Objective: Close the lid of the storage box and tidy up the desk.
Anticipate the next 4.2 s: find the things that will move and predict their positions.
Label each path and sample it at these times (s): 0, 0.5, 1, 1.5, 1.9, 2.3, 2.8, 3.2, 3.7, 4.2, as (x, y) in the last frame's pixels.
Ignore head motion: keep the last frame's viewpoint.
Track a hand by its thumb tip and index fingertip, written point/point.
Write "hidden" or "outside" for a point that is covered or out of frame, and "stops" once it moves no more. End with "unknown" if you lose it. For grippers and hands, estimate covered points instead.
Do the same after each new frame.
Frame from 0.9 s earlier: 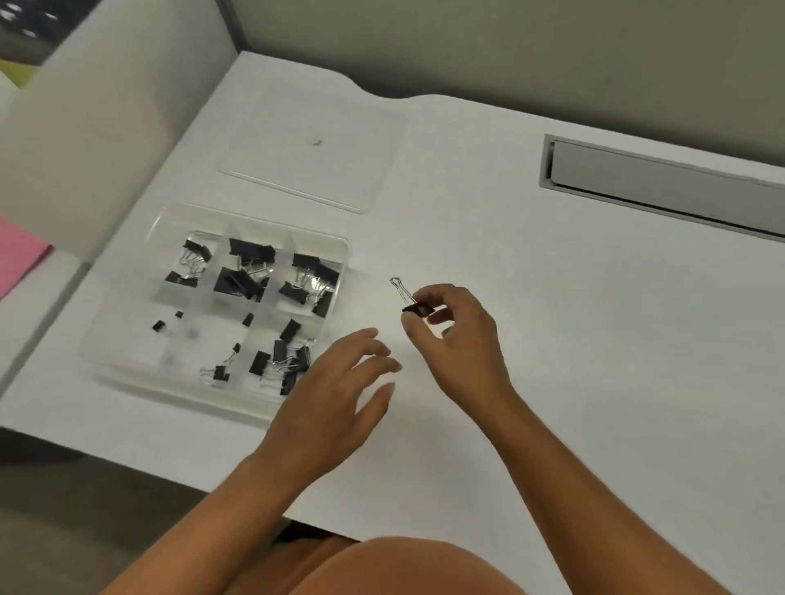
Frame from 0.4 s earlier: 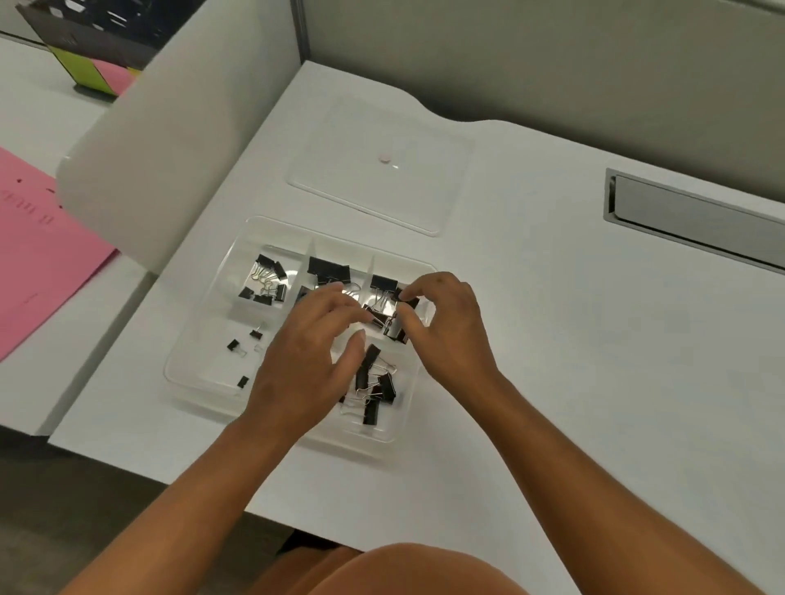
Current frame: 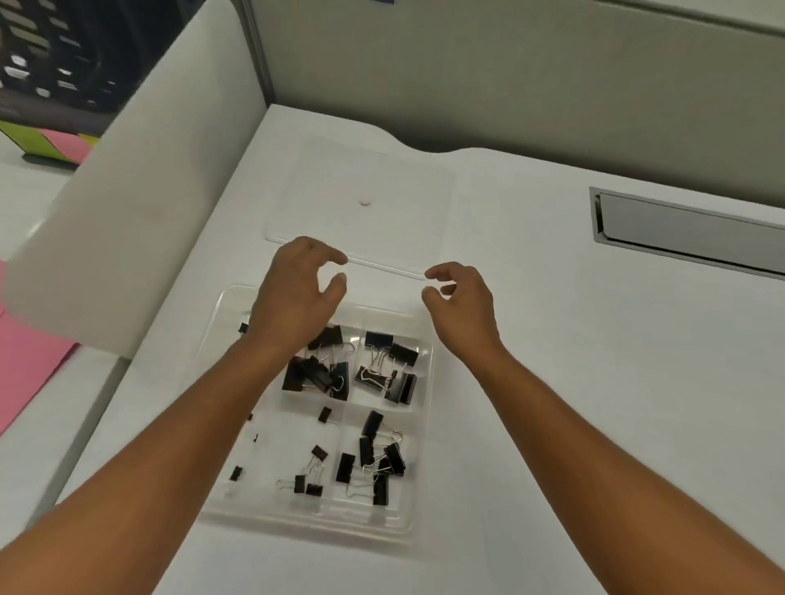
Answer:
clear plastic lid with red sticker: (364, 202) (360, 207) (404, 216) (461, 308) (376, 428) (283, 405) (315, 387) stops
left hand: (340, 276)/(344, 263) (291, 221)/(277, 206) (294, 188)/(298, 194) (310, 248)/(261, 220) (229, 333)/(129, 284) (168, 336)/(145, 318) (210, 317)/(205, 304) (208, 319)/(208, 311) (252, 328)/(239, 282) (231, 320)/(234, 311)
right hand: (430, 289)/(426, 272) (419, 252)/(427, 238) (522, 260)/(516, 224) (664, 280)/(734, 249) (579, 344)/(630, 311) (402, 351)/(424, 312) (413, 346)/(438, 319) (425, 344)/(443, 322) (392, 348)/(419, 313) (404, 347)/(422, 314)

